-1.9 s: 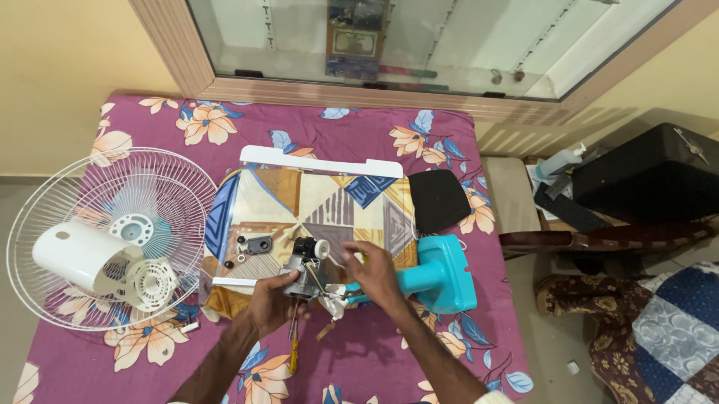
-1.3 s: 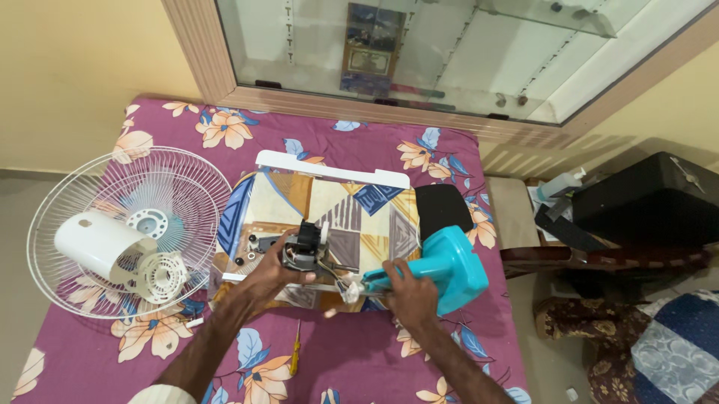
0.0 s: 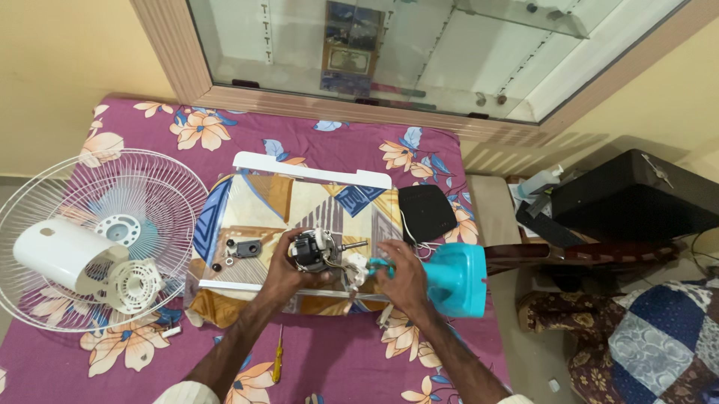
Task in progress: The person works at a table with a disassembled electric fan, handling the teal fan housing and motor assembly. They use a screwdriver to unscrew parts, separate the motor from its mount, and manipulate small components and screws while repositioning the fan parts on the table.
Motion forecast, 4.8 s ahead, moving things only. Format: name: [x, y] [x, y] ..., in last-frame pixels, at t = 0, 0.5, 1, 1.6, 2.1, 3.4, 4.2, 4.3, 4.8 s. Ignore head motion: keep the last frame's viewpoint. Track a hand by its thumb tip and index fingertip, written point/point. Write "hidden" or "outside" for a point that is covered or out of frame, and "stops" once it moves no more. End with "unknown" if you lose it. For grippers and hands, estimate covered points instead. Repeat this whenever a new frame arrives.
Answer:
metal fan motor assembly: [313, 251] [311, 260] [324, 258] [321, 259] [319, 262] [317, 265] stops
white round oscillation gear: [320, 239] [291, 255] [305, 255] [305, 260] stops
yellow-handled screwdriver: hidden hidden hidden [345, 246] [318, 259] hidden hidden hidden hidden
left hand: [328, 279]/[310, 234] [321, 285]/[297, 238] [307, 287]/[299, 244] [310, 283]/[309, 254] [312, 281]/[305, 247] [310, 276]/[305, 245] [309, 279]/[305, 251] [309, 277]/[306, 252] [310, 279]/[307, 259]
right hand: [382, 269]/[380, 244] [333, 254]/[333, 251] [344, 250]/[343, 246] [331, 247]/[343, 225] [310, 265]/[315, 248] [305, 278]/[306, 258] [306, 275]/[301, 258] [303, 271]/[306, 249] [303, 275]/[299, 255]

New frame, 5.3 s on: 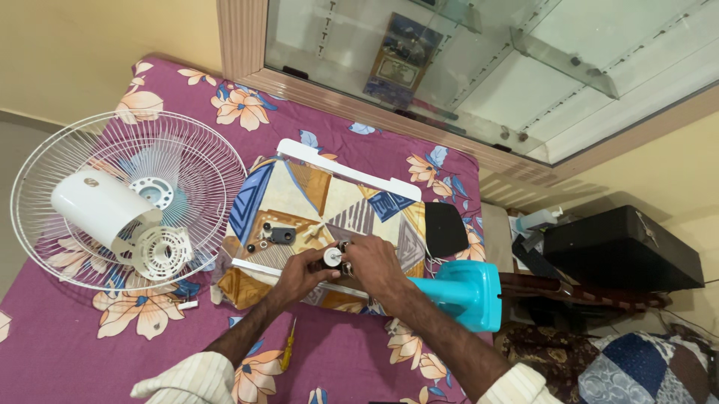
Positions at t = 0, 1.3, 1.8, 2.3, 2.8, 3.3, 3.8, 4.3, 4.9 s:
right hand: [346, 261]/[349, 257] [334, 281]/[348, 263] [356, 272]/[355, 259] [348, 267]/[351, 254] [353, 266]/[349, 256] [362, 269]/[363, 259] [358, 263]/[359, 259] [347, 259]/[359, 254] [351, 259]/[354, 247]

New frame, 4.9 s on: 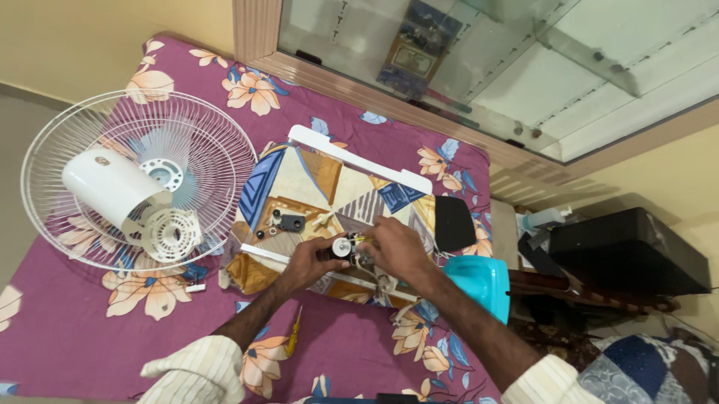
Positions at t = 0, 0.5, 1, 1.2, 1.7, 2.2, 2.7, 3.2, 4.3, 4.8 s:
right hand: [360, 249]/[363, 237] [364, 246]/[366, 251] [354, 245]/[354, 243] [348, 244]/[359, 246] [353, 249]/[353, 245] [343, 248]/[357, 245] [351, 250]/[352, 244] [356, 255]/[350, 243] [359, 259]/[360, 246] [359, 250]/[369, 250]

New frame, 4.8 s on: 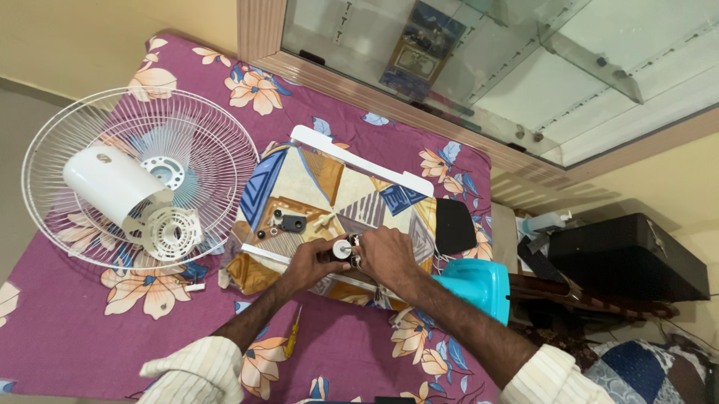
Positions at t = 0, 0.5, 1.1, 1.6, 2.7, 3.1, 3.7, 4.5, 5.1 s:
right hand: [361, 252]/[370, 252] [364, 245]/[367, 243] [356, 251]/[364, 252] [362, 245]/[365, 244] [359, 250]/[369, 246] [366, 256]/[367, 249] [370, 253]/[369, 239] [364, 257]/[357, 243] [361, 267]/[360, 254]

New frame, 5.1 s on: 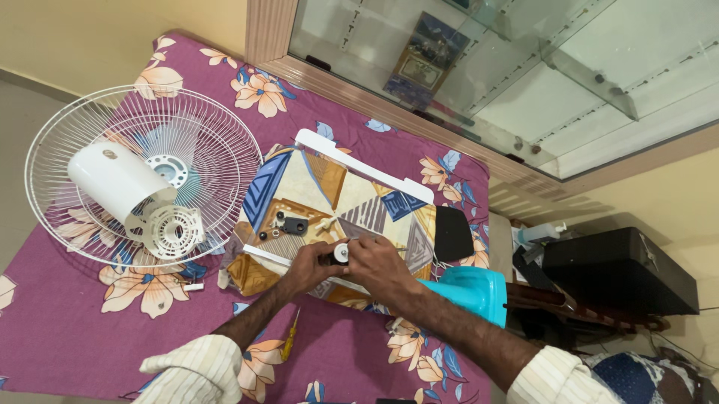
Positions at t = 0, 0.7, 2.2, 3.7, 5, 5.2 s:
metal fan motor assembly: [347, 263] [354, 260] [363, 254] [358, 258] [367, 251] [366, 251]
right hand: [359, 272]/[358, 259] [370, 268]/[368, 252] [381, 260]/[374, 239] [357, 241]/[358, 236] [378, 239]/[385, 231] [380, 236]/[386, 230]

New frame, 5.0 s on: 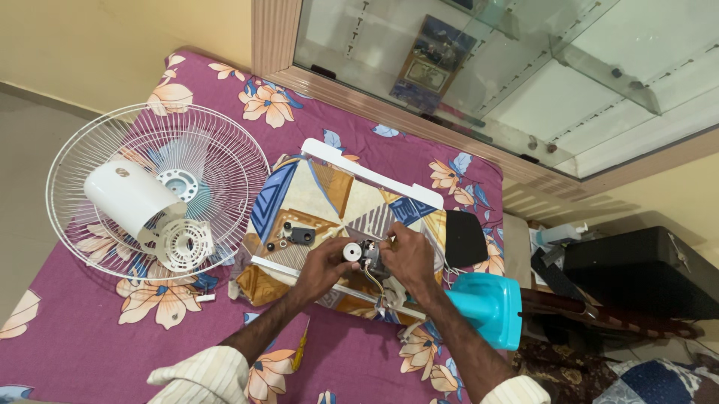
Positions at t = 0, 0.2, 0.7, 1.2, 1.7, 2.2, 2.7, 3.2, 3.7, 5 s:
white round oscillation gear: [352, 251] [349, 252] [342, 255] [339, 258] [306, 261] [302, 259] stops
yellow-handled screwdriver: [389, 239] [389, 237] [391, 245] [396, 246] [327, 267] [322, 261] stops
left hand: [356, 266]/[356, 242] [355, 267]/[355, 242] [348, 269]/[343, 245] [344, 273]/[339, 249] [308, 275]/[303, 250] [305, 272]/[300, 248] [304, 271]/[299, 247] [304, 272]/[299, 247] [302, 274]/[298, 245] [304, 268]/[304, 246]
right hand: [383, 243]/[390, 235] [385, 241]/[391, 234] [386, 249]/[393, 242] [395, 245]/[398, 240] [327, 274]/[329, 262] [321, 269]/[320, 257] [316, 267]/[319, 260] [315, 265]/[313, 246] [318, 267]/[317, 255] [308, 262]/[305, 256]

